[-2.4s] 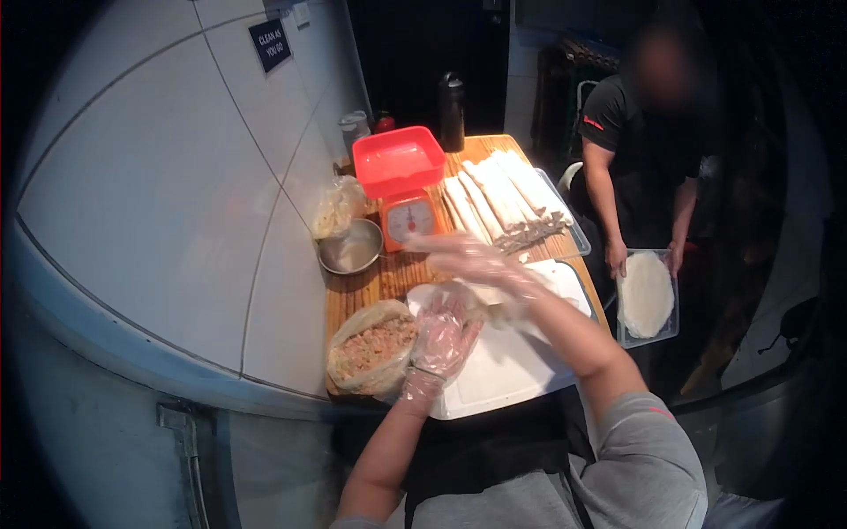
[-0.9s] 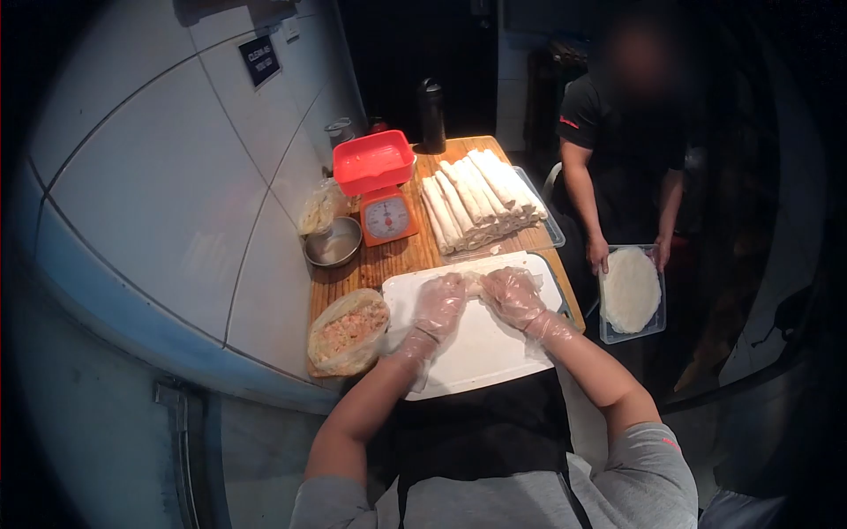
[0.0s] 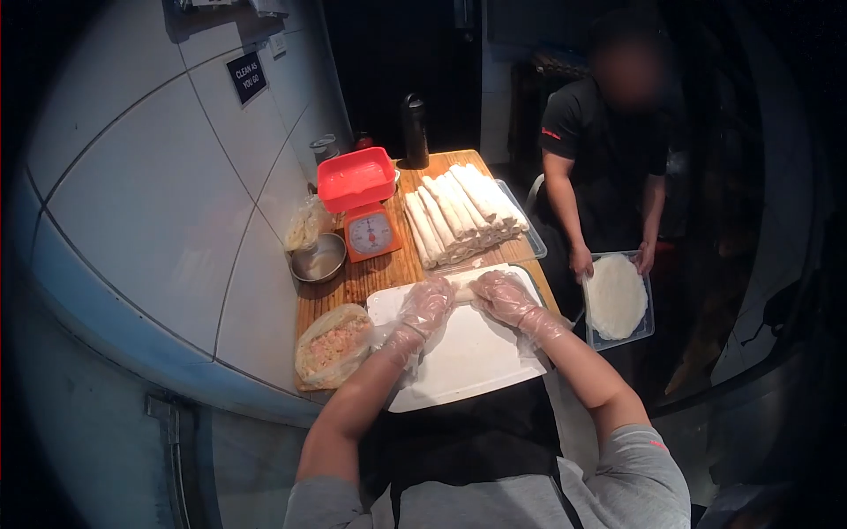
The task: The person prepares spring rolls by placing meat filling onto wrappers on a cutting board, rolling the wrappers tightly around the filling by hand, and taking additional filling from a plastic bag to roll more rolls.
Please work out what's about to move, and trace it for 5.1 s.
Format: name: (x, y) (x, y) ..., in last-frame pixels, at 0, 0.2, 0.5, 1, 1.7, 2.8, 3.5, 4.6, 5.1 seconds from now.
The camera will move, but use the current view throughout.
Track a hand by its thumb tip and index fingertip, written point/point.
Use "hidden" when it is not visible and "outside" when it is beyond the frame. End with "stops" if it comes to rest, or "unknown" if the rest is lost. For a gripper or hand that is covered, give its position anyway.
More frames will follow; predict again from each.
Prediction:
filled spring roll: (462, 287) (463, 289) (469, 283) (460, 283) (460, 271) (459, 282) (464, 281) (477, 268) (482, 274)
left hand: (451, 305)/(451, 292) (450, 304)/(448, 298) (450, 301)/(454, 284) (446, 298)/(448, 283) (450, 284)/(454, 260) (437, 294)/(440, 270) (440, 304)/(443, 273) (503, 278)/(496, 246) (507, 274)/(478, 221)
right hand: (476, 302)/(476, 292) (478, 303)/(476, 296) (483, 285)/(484, 284) (473, 294)/(473, 287) (471, 274)/(469, 270) (485, 284)/(480, 253) (495, 293)/(484, 264) (478, 282)/(469, 241) (465, 318)/(473, 271)

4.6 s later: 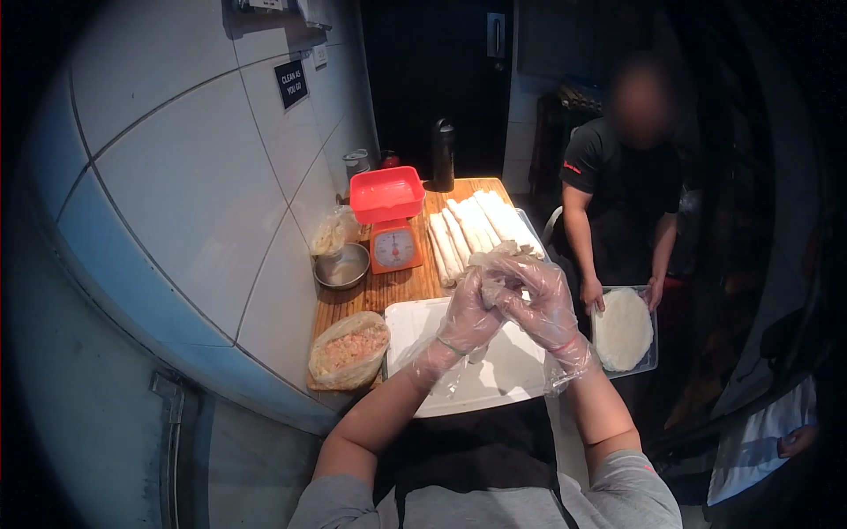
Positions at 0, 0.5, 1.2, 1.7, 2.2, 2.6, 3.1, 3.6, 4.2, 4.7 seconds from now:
filled spring roll: (496, 284) (501, 289) (504, 281) (510, 283) (510, 268) (509, 328) (528, 331) (516, 323) (482, 340) (487, 331)
left hand: (518, 296)/(514, 266) (522, 291)/(500, 242) (514, 286)/(502, 235) (521, 295)/(508, 242) (516, 285)/(499, 234) (522, 287)/(508, 216) (508, 309)/(520, 285) (501, 366)/(506, 312) (510, 385)/(508, 336) (467, 340)/(473, 314)
right hand: (496, 296)/(491, 258) (481, 328)/(493, 285) (507, 312)/(502, 276) (488, 320)/(490, 295) (541, 286)/(523, 256) (493, 318)/(486, 292) (503, 325)/(489, 317) (507, 303)/(499, 289) (523, 347)/(520, 333) (515, 339)/(507, 321)

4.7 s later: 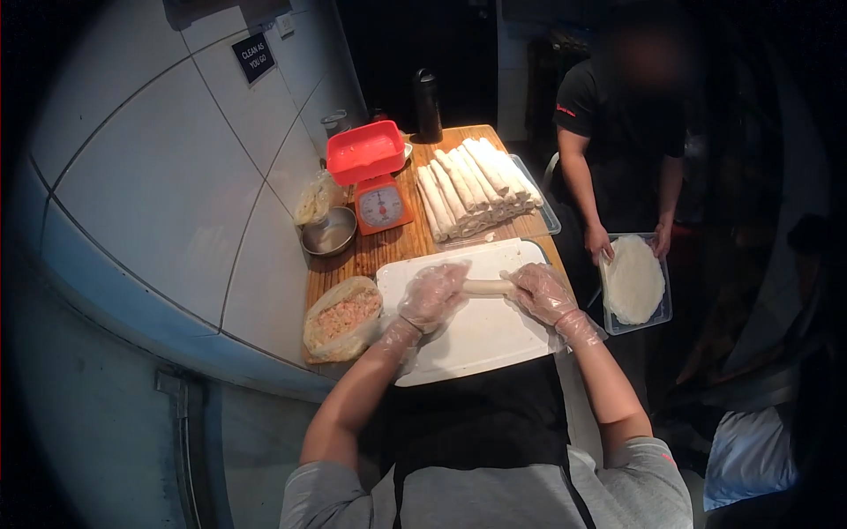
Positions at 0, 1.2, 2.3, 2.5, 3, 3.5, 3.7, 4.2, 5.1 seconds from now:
filled spring roll: (484, 287) (487, 272) (475, 171) (468, 175) (463, 183) (463, 175) (461, 173) hidden hidden
left hand: (464, 298)/(468, 270) (448, 292)/(448, 266) (437, 274)/(436, 252) (437, 274)/(439, 256) (439, 275)/(444, 262) (439, 276)/(446, 264) (438, 279)/(447, 266) (439, 281)/(445, 270) (444, 280)/(451, 276)
right hand: (515, 295)/(506, 275) (468, 293)/(464, 262) (457, 161)/(467, 159) (453, 165)/(464, 159) (456, 165)/(452, 153) (461, 195)/(464, 172) (452, 181)/(458, 166) (443, 145)/(448, 128) (623, 289)/(628, 285)

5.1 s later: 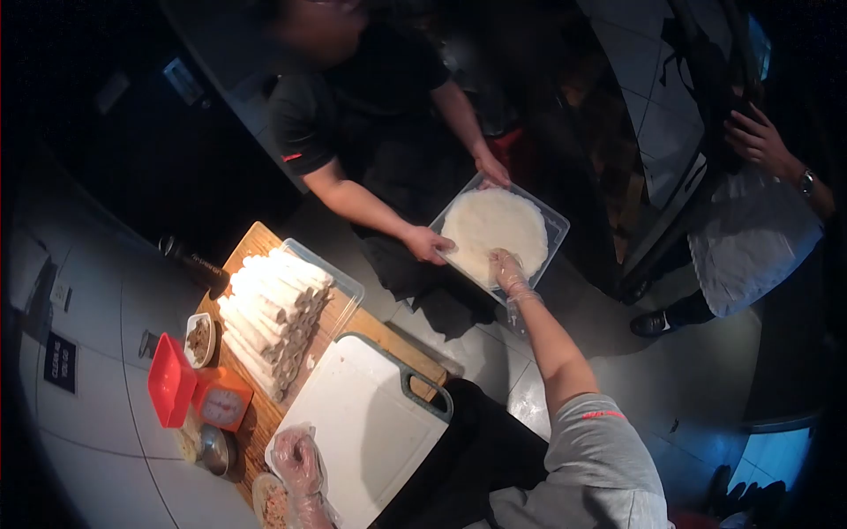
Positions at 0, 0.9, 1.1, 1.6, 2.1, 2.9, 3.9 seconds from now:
round spring roll wrapper: (494, 237) (493, 237) (492, 234) (485, 209) (359, 445) (341, 438) (339, 444)
left hand: (304, 441)/(305, 434) (307, 440)/(308, 432) (307, 440)/(308, 432) (305, 440)/(304, 434) (259, 434)/(303, 407) (286, 442)/(273, 408) outside
right hand: (490, 259)/(492, 250) (501, 233)/(511, 212) (507, 214)/(505, 192) (473, 189)/(452, 149) (377, 368)/(332, 331) (338, 390)/(314, 369) (300, 480)/(289, 473)

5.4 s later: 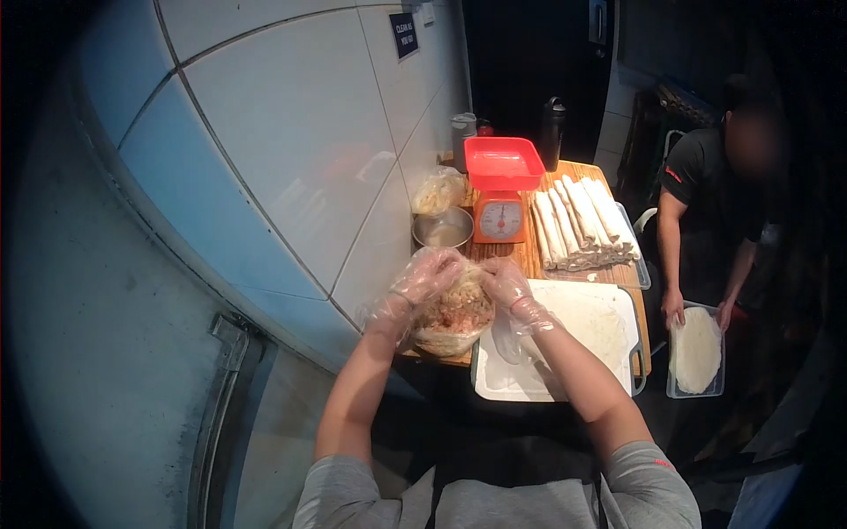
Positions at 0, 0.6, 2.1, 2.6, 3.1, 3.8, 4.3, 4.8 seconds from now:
plastic bag of meat filling: (453, 311) (449, 316) (453, 316) (439, 323) (441, 314) (439, 318) (425, 322) (418, 326)
left hand: (457, 270)/(454, 262) (451, 311)/(446, 284) (442, 281)/(443, 278) (408, 322)/(403, 322) (416, 289)/(426, 286) (411, 328)/(397, 326) (382, 319)/(391, 314) (375, 318)/(383, 317)
right hand: (477, 272)/(478, 274) (458, 279)/(455, 276) (463, 326)/(463, 324) (460, 316)/(460, 311) (452, 319)/(440, 305) (447, 344)/(440, 339) (443, 330)/(428, 328) (446, 326)/(432, 327)

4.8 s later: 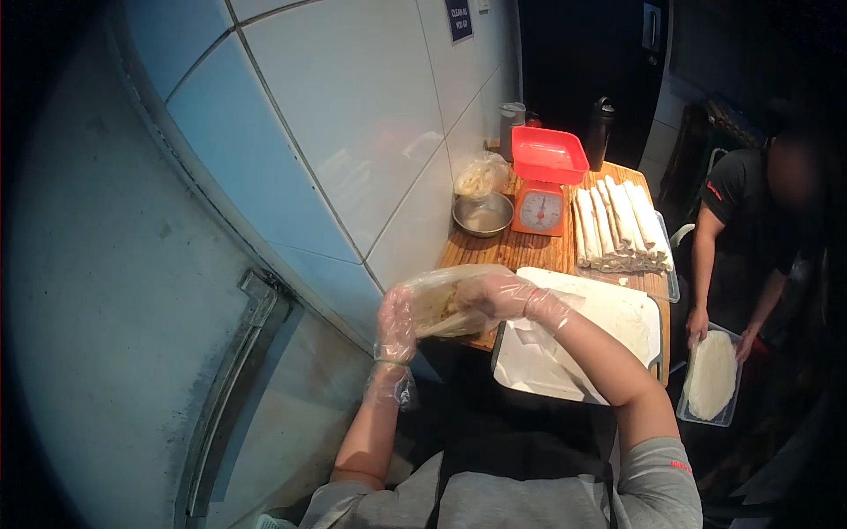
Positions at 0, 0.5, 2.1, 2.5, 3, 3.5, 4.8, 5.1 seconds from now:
plastic bag of meat filling: (447, 303) (452, 303) (468, 287) (460, 298) (474, 288) (476, 297) stops
left hand: (405, 289)/(413, 290) (417, 292)/(419, 288) (418, 293)/(417, 272) (415, 285)/(425, 279) (441, 292)/(440, 272) (442, 289)/(440, 272) (461, 307)/(462, 287) (461, 306)/(461, 286)
right hand: (475, 308)/(461, 306) (469, 309)/(459, 310) (426, 305)/(421, 284) (452, 325)/(446, 304) (467, 306)/(470, 290) (439, 314)/(445, 305) (503, 289)/(498, 274) (480, 303)/(481, 283)

